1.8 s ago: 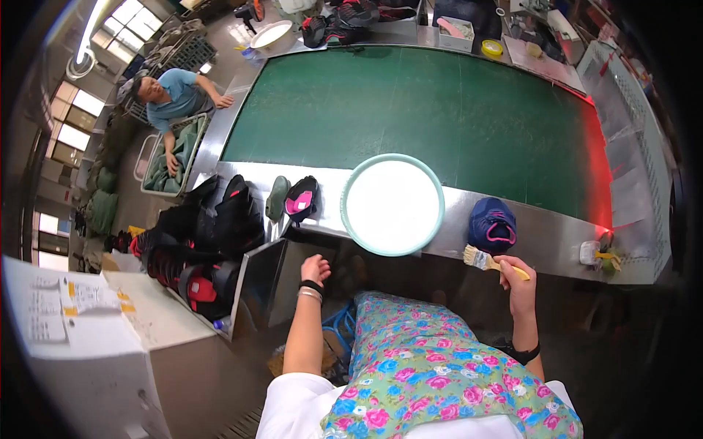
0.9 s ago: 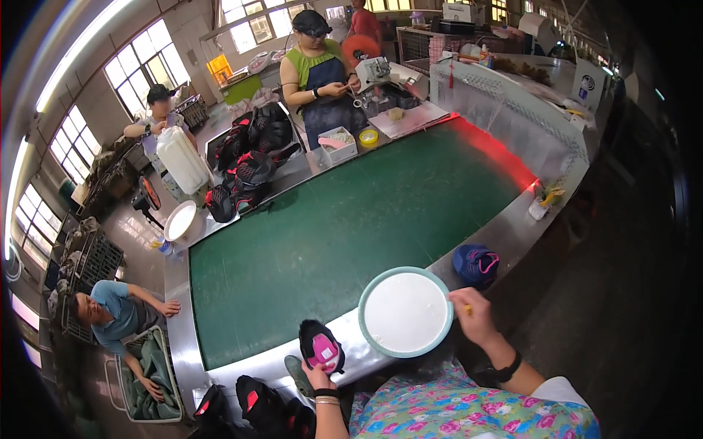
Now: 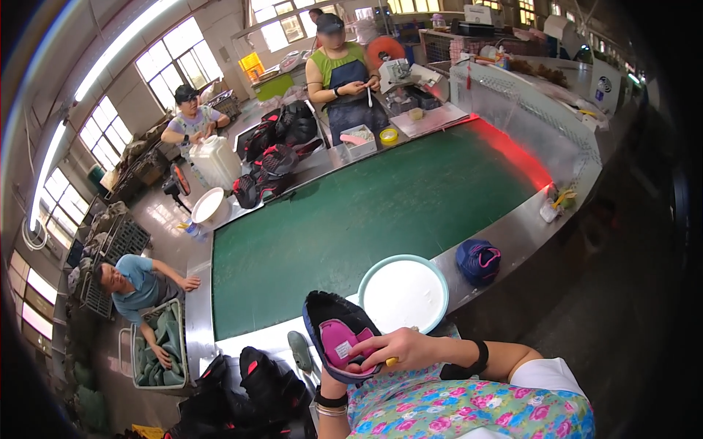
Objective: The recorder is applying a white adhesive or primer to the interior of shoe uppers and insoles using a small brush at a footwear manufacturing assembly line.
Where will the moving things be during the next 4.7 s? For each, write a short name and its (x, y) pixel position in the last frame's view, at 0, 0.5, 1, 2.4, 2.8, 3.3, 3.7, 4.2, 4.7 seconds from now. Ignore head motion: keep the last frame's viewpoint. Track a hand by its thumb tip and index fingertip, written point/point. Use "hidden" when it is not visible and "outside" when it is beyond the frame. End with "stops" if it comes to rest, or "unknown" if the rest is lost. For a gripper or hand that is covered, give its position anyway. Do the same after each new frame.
yellow-handled brush: (395, 356) (375, 324) (427, 310) (420, 308) (420, 309) (411, 310) (417, 308) stops
navy shoe upper with pink lining: (342, 336) (304, 330) (355, 369) (365, 344) (369, 361) (373, 369) (361, 364) (352, 367) (360, 355)
left hand: (355, 356)/(341, 333) (297, 337)/(293, 325) (346, 373)/(352, 367) (352, 345)/(359, 336) (363, 368)/(370, 355) (360, 377)/(368, 361) (340, 371)/(355, 362) (331, 375)/(342, 367) (347, 363)/(352, 354)
right hand: (385, 373)/(365, 368) (359, 327)/(357, 316) (428, 298)/(428, 306) (415, 309)/(418, 305) (417, 313)/(417, 306) (411, 314)/(411, 307) (416, 310)/(418, 305) stops

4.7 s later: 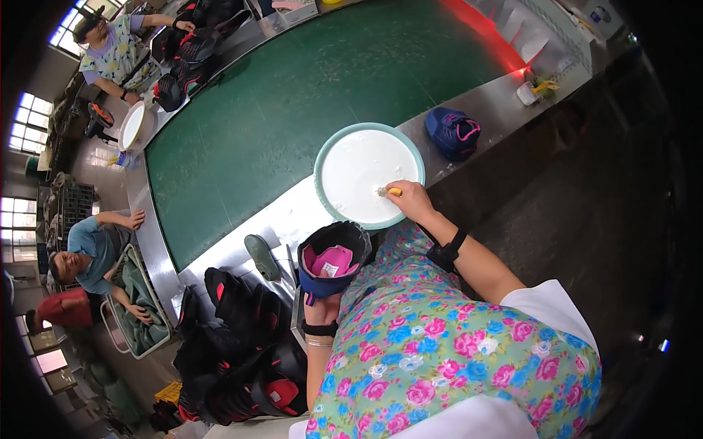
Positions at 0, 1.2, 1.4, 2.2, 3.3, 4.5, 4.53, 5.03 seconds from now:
yellow-handled brush: (390, 192) (387, 192) (384, 186) (374, 197) (403, 183) (386, 192) (384, 188) (371, 194)
navy shoe upper with pink lining: (333, 259) (335, 251) (337, 247) (346, 234) (348, 208) (327, 231) (327, 232) (338, 230)
left hand: (320, 274)/(322, 258) (323, 265)/(323, 249) (323, 262)/(322, 247) (334, 247)/(343, 235) (338, 220)/(332, 196) (311, 242)/(312, 228) (311, 242)/(312, 228) (324, 238)/(334, 228)
right hand: (390, 195)/(390, 189) (382, 195)/(381, 190) (382, 191)/(382, 185) (376, 204)/(369, 195) (404, 185)/(403, 179) (383, 195)/(382, 189) (383, 193)/(382, 187) (374, 203)/(368, 193)

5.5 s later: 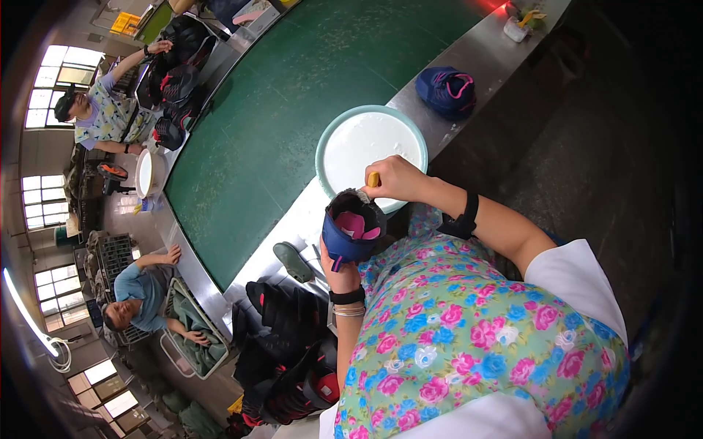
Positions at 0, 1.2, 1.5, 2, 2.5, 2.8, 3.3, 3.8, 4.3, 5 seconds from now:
yellow-handled brush: (371, 184) (379, 180) (375, 168) (388, 158) (303, 221) (310, 201) (356, 198) (349, 203) (336, 233) (356, 225)
navy shoe upper with pink lining: (353, 227) (332, 221) (332, 224) (317, 229) (338, 256) (342, 249) (335, 245) (326, 247) (308, 250) (312, 259)
left hand: (335, 241)/(334, 225) (329, 242)/(300, 223) (329, 246)/(299, 227) (308, 247)/(295, 233) (322, 246)/(336, 227) (336, 243)/(341, 233) (319, 248)/(323, 248) (309, 252)/(310, 239) (289, 260)/(282, 243) (317, 259)/(287, 242)
right hand: (366, 191)/(375, 185) (365, 175)/(376, 179) (368, 163)/(375, 160) (382, 153)/(387, 153) (315, 237)/(298, 232) (311, 209)/(310, 202) (342, 198)/(359, 192) (337, 207)/(355, 194) (344, 245)/(334, 234) (342, 211)/(358, 222)

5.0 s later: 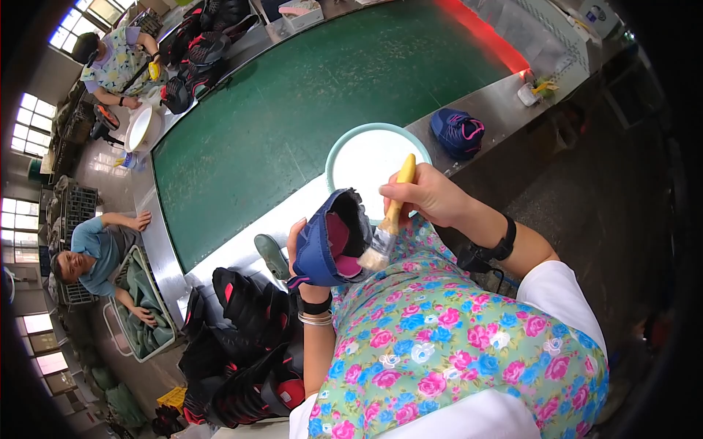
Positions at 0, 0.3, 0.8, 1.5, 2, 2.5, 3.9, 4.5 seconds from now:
yellow-handled brush: (392, 212) (390, 197) (375, 217) (340, 212) (350, 226) (336, 233) (397, 189) (401, 187)
navy shoe upper with pink lining: (333, 239) (328, 241) (315, 239) (206, 288) (233, 242) stops
pink insole: hidden hidden hidden hidden hidden hidden (267, 266) (334, 231)
left hand: (330, 244)/(303, 220) (311, 243)/(293, 220) (301, 253)/(291, 240) (217, 312)/(214, 296) (236, 253)/(231, 251) (269, 261)/(265, 262) (270, 269)/(270, 267) (334, 249)/(339, 246)
right hand: (385, 194)/(391, 211) (387, 189)/(391, 194) (383, 228)/(377, 214) (344, 204)/(342, 203) (350, 223)/(350, 220) (337, 230)/(338, 228) (395, 190)/(399, 186) (400, 189)/(402, 182)

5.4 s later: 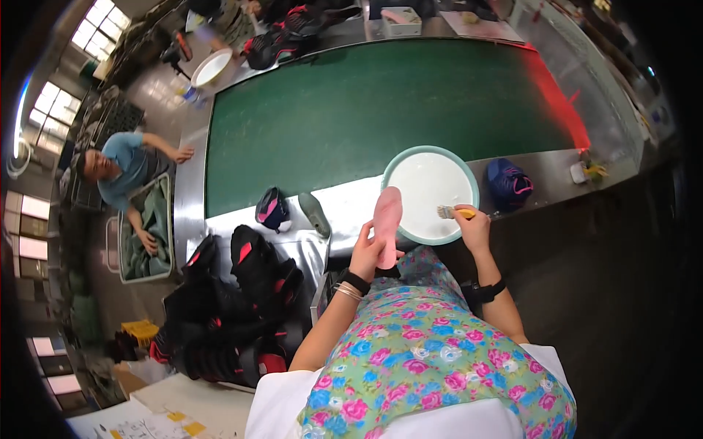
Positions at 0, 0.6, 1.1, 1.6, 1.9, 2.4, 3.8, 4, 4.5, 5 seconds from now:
yellow-handled brush: (457, 213) (454, 207) (458, 211) (453, 211) (453, 206) (451, 208) (455, 220) (453, 216) (479, 238) (428, 194)
pink insole: (387, 226) (376, 226) (375, 222) (351, 232) (351, 229) (372, 230) (320, 233) (306, 236) (327, 209) (344, 235)
green shoe last: (314, 214) (314, 214) (314, 214) (314, 214) (314, 214) (314, 214) (321, 210) (277, 194) (315, 176) (315, 195)
left hand: (385, 239)/(380, 222) (377, 240)/(370, 225) (373, 234)/(369, 222) (352, 231)/(379, 219) (353, 231)/(377, 225) (368, 233)/(369, 226) (312, 232)/(312, 231) (300, 226)/(300, 225) (327, 192)/(327, 191) (342, 233)/(343, 229)
right hand: (457, 210)/(459, 207) (455, 206)/(458, 202) (458, 211)/(460, 207) (454, 212)/(456, 207) (453, 209)/(456, 204) (451, 208)/(454, 204) (456, 219)/(459, 217) (454, 216)/(456, 214) (481, 237)/(483, 234) (431, 193)/(432, 188)

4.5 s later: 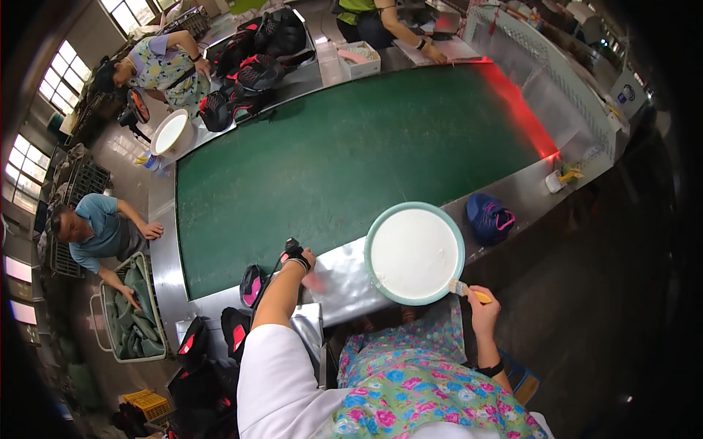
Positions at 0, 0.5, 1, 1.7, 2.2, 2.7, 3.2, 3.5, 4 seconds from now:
yellow-handled brush: (470, 292) (415, 265) (409, 272) (440, 265) (430, 267) (444, 262) (423, 276) (432, 273) (427, 287)
pink insole: (311, 280) (336, 314) (375, 309) (378, 311) (382, 332) (376, 310) (383, 315) (381, 309) (376, 304)
green shoe last: (292, 249) (297, 272) stops
left hand: (308, 263)/(308, 261) (333, 313)/(334, 308) (373, 306)/(375, 296) (379, 311)/(378, 302) (381, 339)/(376, 322) (374, 318)/(369, 301) (383, 320)/(378, 299) (381, 316)/(375, 295) (376, 311)/(370, 291)
right hand: (472, 291)/(473, 287) (418, 264)/(418, 259) (412, 275)/(408, 268) (441, 265)/(440, 263) (428, 270)/(430, 266) (443, 256)/(446, 254) (426, 279)/(424, 274) (433, 273)/(432, 269) (428, 284)/(428, 282)

